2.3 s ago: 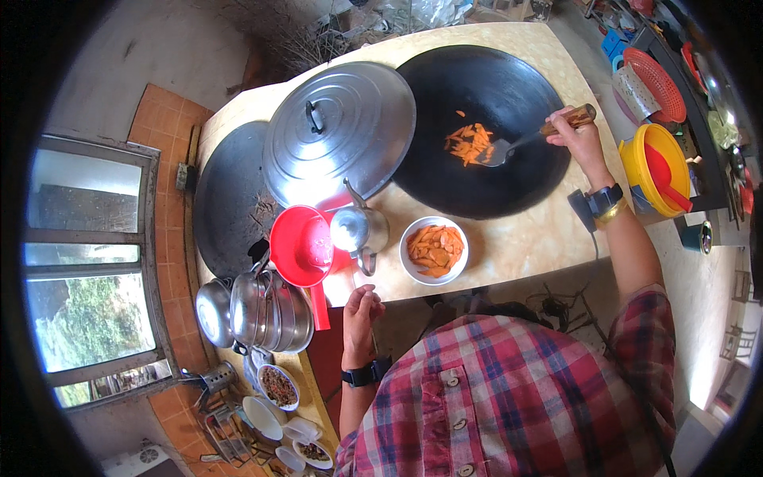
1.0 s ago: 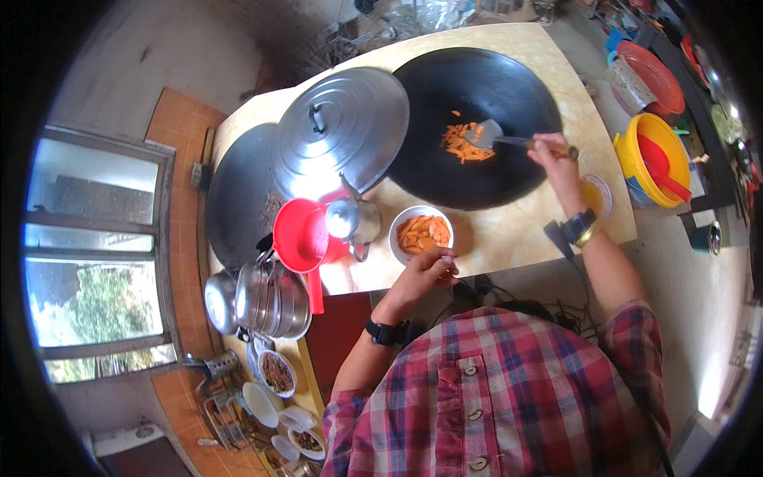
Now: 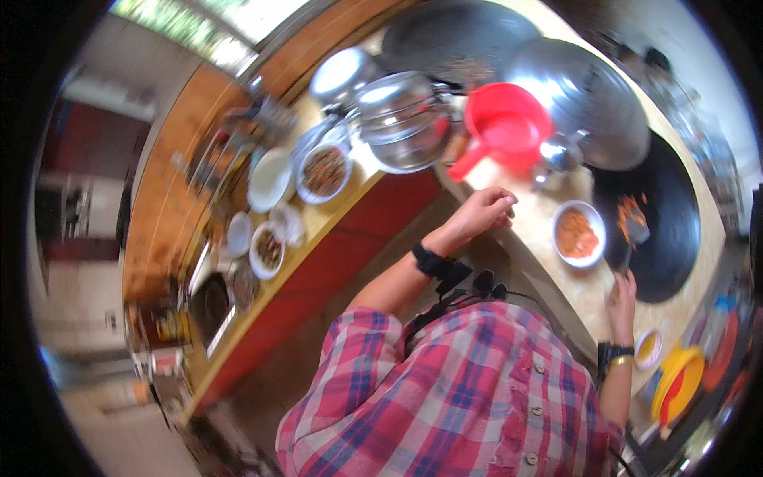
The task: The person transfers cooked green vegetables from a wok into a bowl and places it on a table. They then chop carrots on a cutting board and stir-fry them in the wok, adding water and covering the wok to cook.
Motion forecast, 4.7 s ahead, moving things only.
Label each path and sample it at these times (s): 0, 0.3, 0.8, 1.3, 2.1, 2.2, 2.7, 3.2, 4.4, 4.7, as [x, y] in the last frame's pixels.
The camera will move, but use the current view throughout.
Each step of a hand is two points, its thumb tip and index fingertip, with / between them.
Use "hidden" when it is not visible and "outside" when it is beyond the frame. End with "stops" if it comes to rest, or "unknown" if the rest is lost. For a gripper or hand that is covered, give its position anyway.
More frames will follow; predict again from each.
white mug: [222, 210] [222, 210] [222, 210] [222, 210] [224, 277] [218, 278] [166, 246] [113, 227] [116, 217] [116, 216]
left hand: [512, 200]/[517, 204] [432, 236]/[440, 237] [314, 321]/[323, 317] [258, 388]/[262, 383] [249, 402]/[252, 399] [245, 397]/[248, 393] [216, 369]/[219, 366] [211, 384]/[214, 381] [210, 371]/[213, 368] [210, 371]/[213, 368]
right hand: [612, 295]/[619, 275] [628, 312]/[622, 289] [464, 313]/[453, 296] [227, 291]/[221, 282] [229, 263]/[230, 259] [223, 267]/[225, 263] [146, 285]/[151, 280] [101, 275]/[106, 267] [100, 261]/[107, 256] [101, 260]/[107, 256]

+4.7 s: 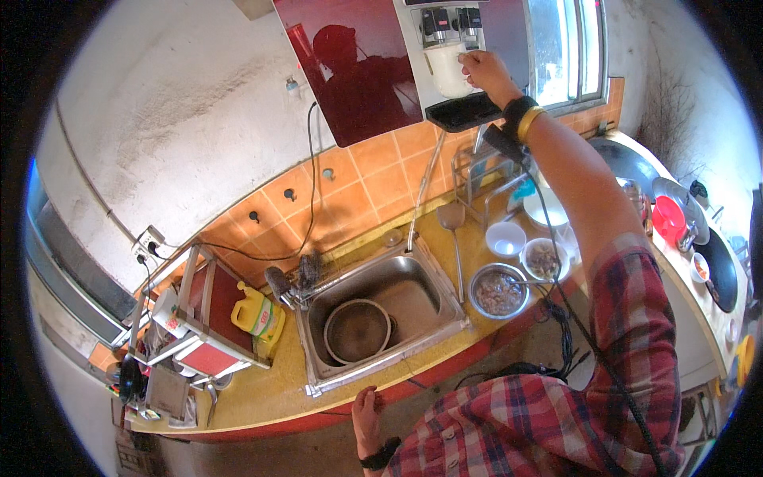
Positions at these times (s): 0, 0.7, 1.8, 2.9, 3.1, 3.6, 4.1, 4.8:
metal spatula with wooden handle: hidden hidden hidden [717, 278] [717, 278] [717, 278] [718, 279] [734, 269]
white mug: [449, 69] [450, 67] [731, 215] [744, 249] [749, 245] [742, 233] [736, 230] [730, 245]
left hand: [368, 392]/[375, 388] [368, 398]/[373, 394] [639, 281]/[638, 283] [698, 231]/[698, 234] [713, 237]/[712, 241] [744, 245]/[741, 250] [738, 239]/[736, 250] [732, 247]/[727, 256]
right hand: [459, 55]/[460, 67] [459, 55]/[461, 69] [733, 222]/[727, 223] [746, 254]/[745, 256] [751, 254]/[749, 254] [743, 250]/[744, 247] [732, 276]/[732, 269] [750, 249]/[749, 253]

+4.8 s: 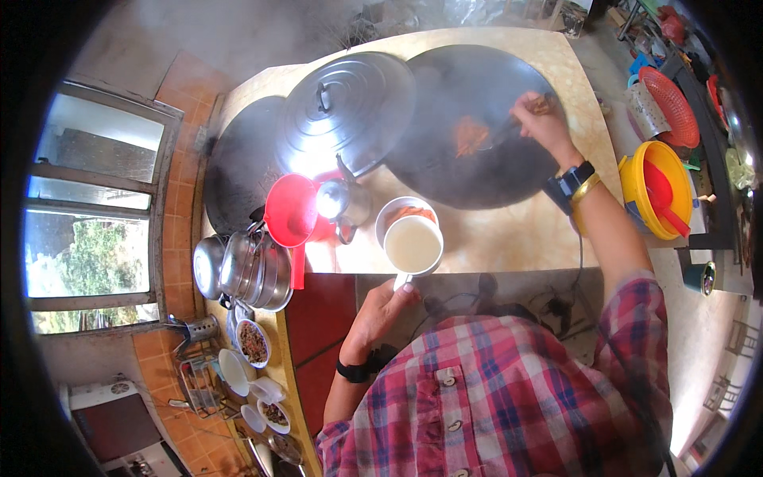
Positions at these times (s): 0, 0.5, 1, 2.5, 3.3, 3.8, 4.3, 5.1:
metal spatula with wooden handle: [507, 126] [501, 123] [529, 131] [583, 111] [514, 128] [516, 142] [623, 147] [608, 156]
white mug: [412, 244] [411, 231] [457, 165] [502, 131] [447, 283] [410, 284] [468, 256] [550, 216]
left hand: [408, 284]/[415, 297] [405, 276]/[412, 294] [431, 199]/[424, 221] [454, 166]/[454, 191] [422, 305]/[430, 316] [396, 303]/[407, 315] [428, 279]/[436, 294] [482, 249]/[486, 266]
right hand: [512, 107]/[515, 112] [511, 115]/[512, 117] [551, 127]/[546, 126] [619, 109]/[610, 108] [526, 120]/[520, 122] [535, 139]/[528, 136] [672, 174]/[662, 163] [639, 215]/[629, 209]

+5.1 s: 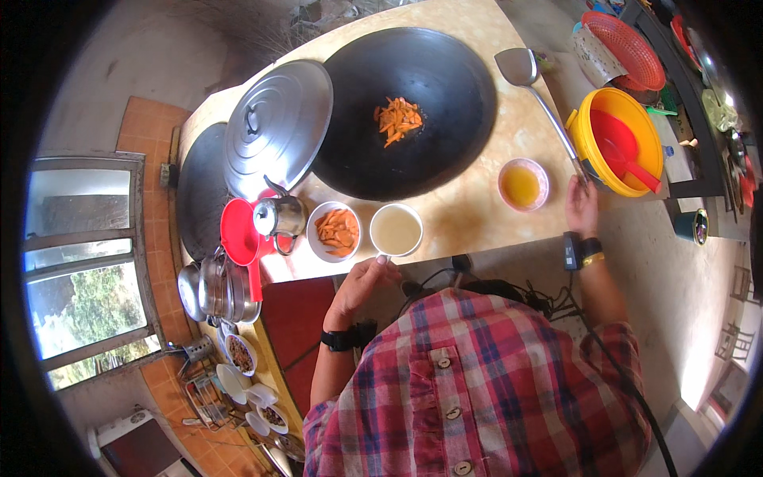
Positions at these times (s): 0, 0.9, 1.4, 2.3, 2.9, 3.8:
metal spatula with wooden handle: [552, 119] [568, 115] stops
white mug: [396, 230] [323, 302] [250, 407] [245, 406] [222, 408] [229, 386]
left hand: [381, 257]/[396, 270] [345, 310]/[366, 312] [284, 387]/[299, 381] [265, 401]/[272, 393] [245, 390]/[252, 389] [247, 242]/[258, 239]
right hand: [591, 182]/[579, 175] [509, 204]/[498, 204] [366, 340]/[366, 338] [297, 367]/[298, 364] [303, 357]/[304, 353] [405, 283]/[400, 278]

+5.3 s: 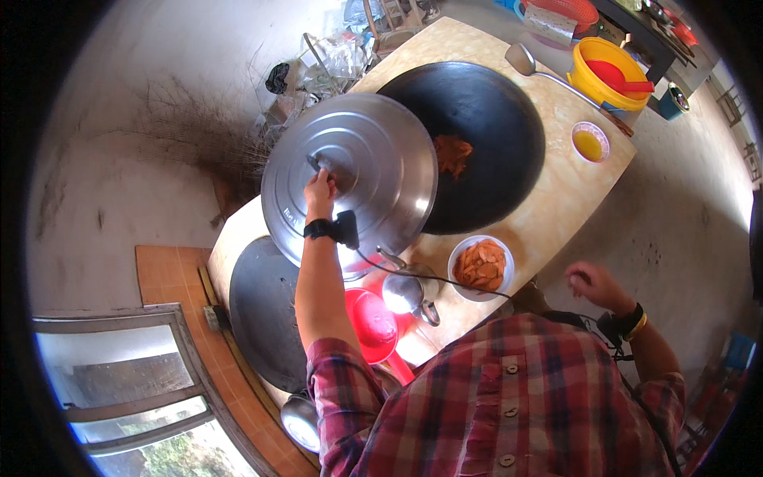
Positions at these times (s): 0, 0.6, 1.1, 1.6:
large metal wok lid: [348, 182] [440, 127] [460, 126] [584, 133]
left hand: [325, 167]/[330, 173] [426, 101]/[428, 110] [442, 100]/[444, 107] [630, 132]/[633, 150]
right hand: [576, 279]/[569, 277] [622, 287]/[617, 284] [630, 301]/[625, 297] [667, 290]/[662, 286]

